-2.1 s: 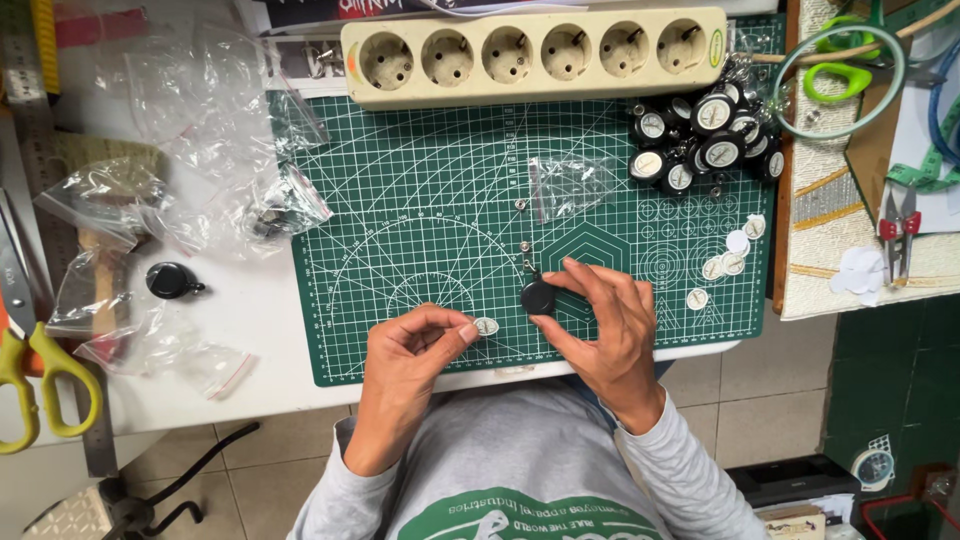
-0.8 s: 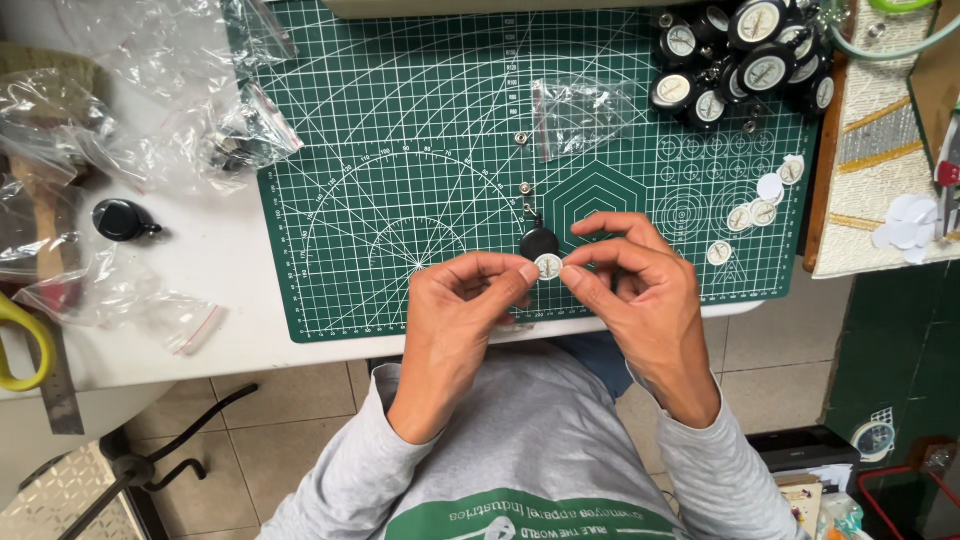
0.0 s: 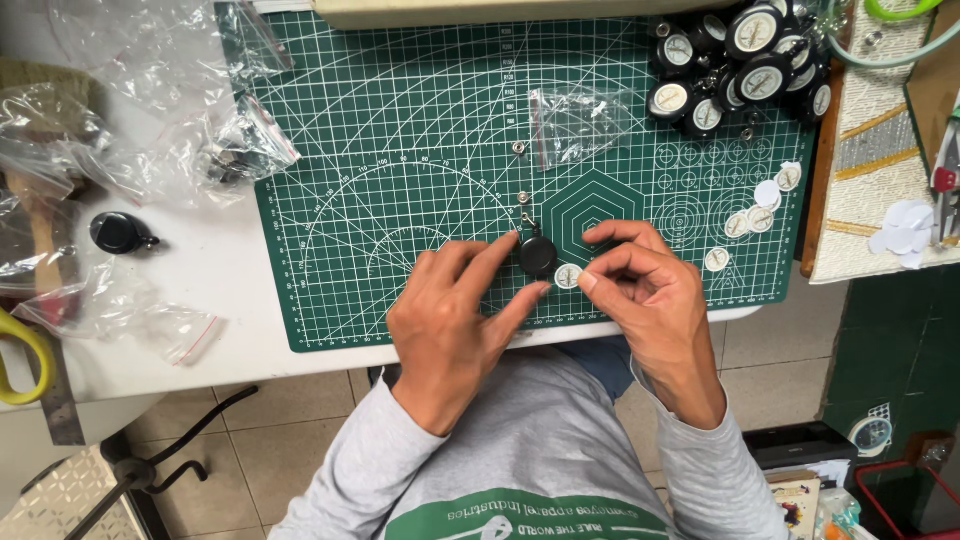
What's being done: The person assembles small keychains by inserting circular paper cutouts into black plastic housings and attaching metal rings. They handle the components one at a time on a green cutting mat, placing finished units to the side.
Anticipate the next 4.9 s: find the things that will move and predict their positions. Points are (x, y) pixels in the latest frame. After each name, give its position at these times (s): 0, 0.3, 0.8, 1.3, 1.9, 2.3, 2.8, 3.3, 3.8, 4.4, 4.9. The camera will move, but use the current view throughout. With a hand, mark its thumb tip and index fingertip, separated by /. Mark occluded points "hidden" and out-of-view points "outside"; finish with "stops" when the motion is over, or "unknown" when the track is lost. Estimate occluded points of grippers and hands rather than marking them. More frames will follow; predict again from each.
round white paper label: (569, 276) (574, 276) (559, 269) (549, 274) stops
left hand: (538, 286)/(510, 238) (540, 277)/(521, 229) (538, 283)/(523, 226) (514, 263)/(529, 236) (521, 270)/(534, 241) (523, 272)/(535, 243) (528, 279)/(534, 244) (532, 281)/(534, 244) stops
right hand: (584, 278)/(584, 278) (592, 279)/(592, 282) (574, 272)/(576, 278) (567, 277)/(564, 277) stops

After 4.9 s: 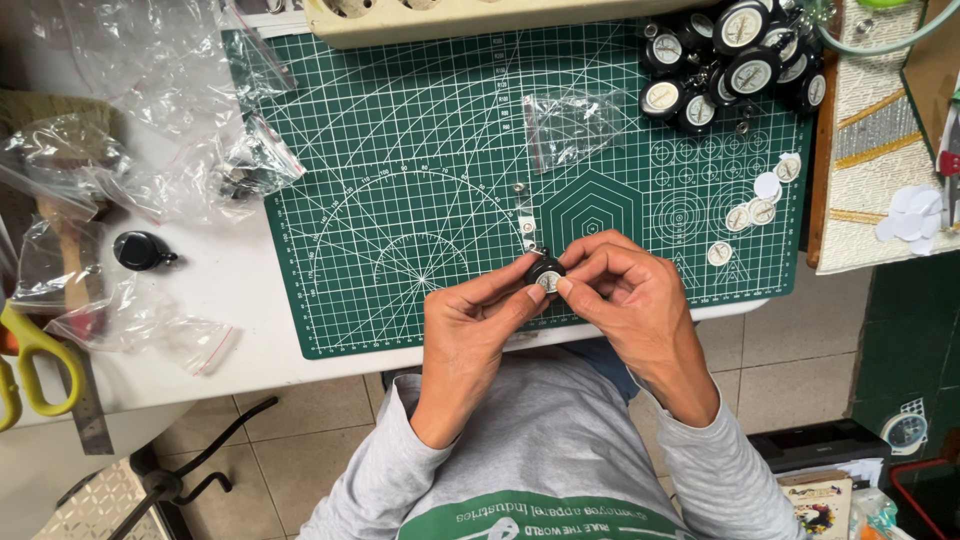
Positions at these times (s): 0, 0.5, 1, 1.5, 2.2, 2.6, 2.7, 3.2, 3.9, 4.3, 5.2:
right hand: (564, 285)/(567, 289) (564, 281)/(563, 280) (563, 279)/(560, 276) (560, 277)/(564, 283) (582, 264)/(570, 258) (561, 277)/(562, 261) (558, 284)/(561, 262) (554, 283)/(562, 262) (556, 275)/(559, 263) (562, 283)/(557, 263) (560, 274)/(555, 253)

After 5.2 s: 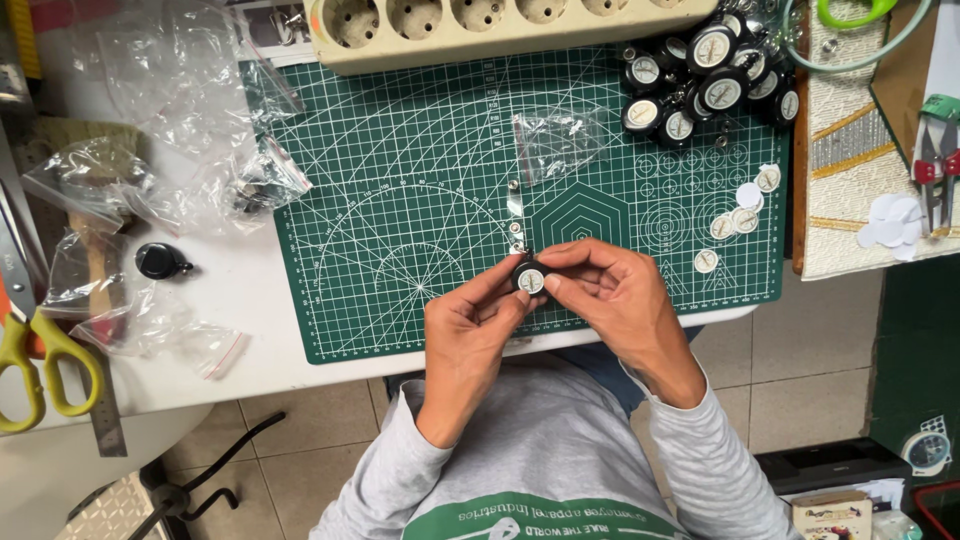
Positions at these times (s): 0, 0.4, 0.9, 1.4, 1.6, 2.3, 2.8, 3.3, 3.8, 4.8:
black badge reel with clear strap: (530, 278) (531, 276) (532, 280) (532, 282) (534, 287) (670, 204) (681, 137) (673, 152) (666, 145) (666, 145)
round white paper label: (530, 280) (532, 280) (535, 286) (535, 290) (536, 295) (671, 208) (682, 137) (674, 153) (667, 146) (667, 146)
small clear zip bag: (262, 181) (262, 181) (262, 181) (262, 181) (262, 181) (262, 181) (262, 181) (262, 181) (262, 181) (234, 211)
black badge reel with metal clip: (249, 197) (249, 197) (249, 197) (249, 197) (249, 197) (249, 197) (249, 197) (249, 197) (249, 197) (397, 267)
left hand: (526, 295)/(519, 254) (526, 293)/(521, 255) (525, 289)/(525, 259) (533, 290)/(535, 271) (541, 296)/(546, 277) (647, 257)/(658, 217) (579, 358)/(573, 328) (584, 350)/(580, 320) (557, 342)/(563, 329) (243, 263)/(229, 238)
right hand: (549, 282)/(544, 262) (544, 291)/(542, 261) (548, 281)/(545, 267) (557, 289)/(554, 279) (566, 296)/(563, 286) (714, 270)/(753, 208) (688, 181)/(729, 136) (678, 195)/(722, 148) (681, 308)/(705, 297) (494, 295)/(494, 280)

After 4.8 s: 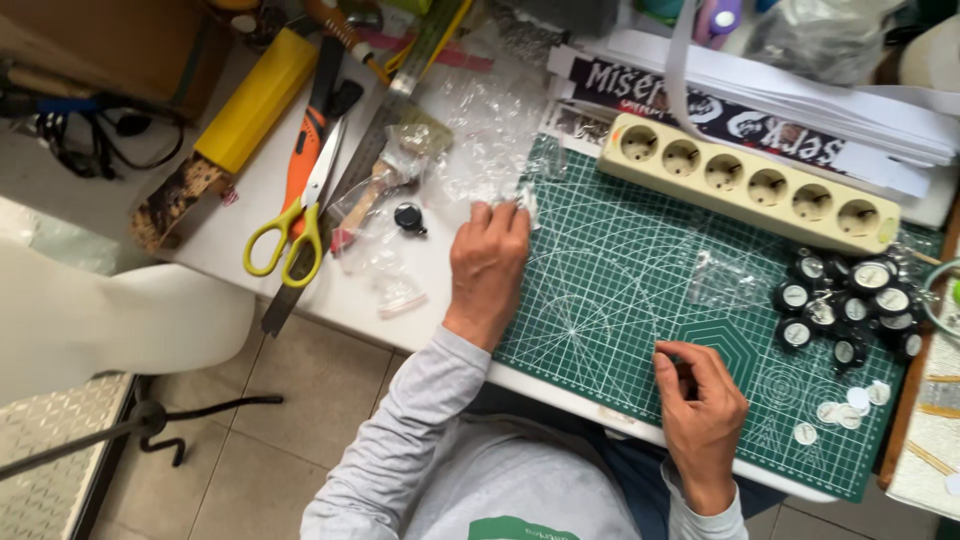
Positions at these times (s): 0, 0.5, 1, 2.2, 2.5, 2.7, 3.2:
small clear zip bag: (513, 207) (637, 338) (690, 370) (664, 340) (524, 289) (408, 219) hidden
black badge reel with metal clip: (597, 301) (628, 349) (682, 370) (753, 380) (726, 385) (732, 372) (719, 355)
left hand: (514, 234)/(523, 215) (637, 306)/(647, 307) (696, 383)/(707, 351) (626, 318)/(640, 317) (505, 269)/(505, 277) (400, 212)/(389, 208) (483, 223)/(455, 142)
right hand: (658, 355)/(664, 345) (697, 364)/(700, 339) (735, 365)/(727, 372) (794, 387)/(786, 388) (755, 356)/(758, 346) (709, 352)/(731, 319) (706, 376)/(720, 349)

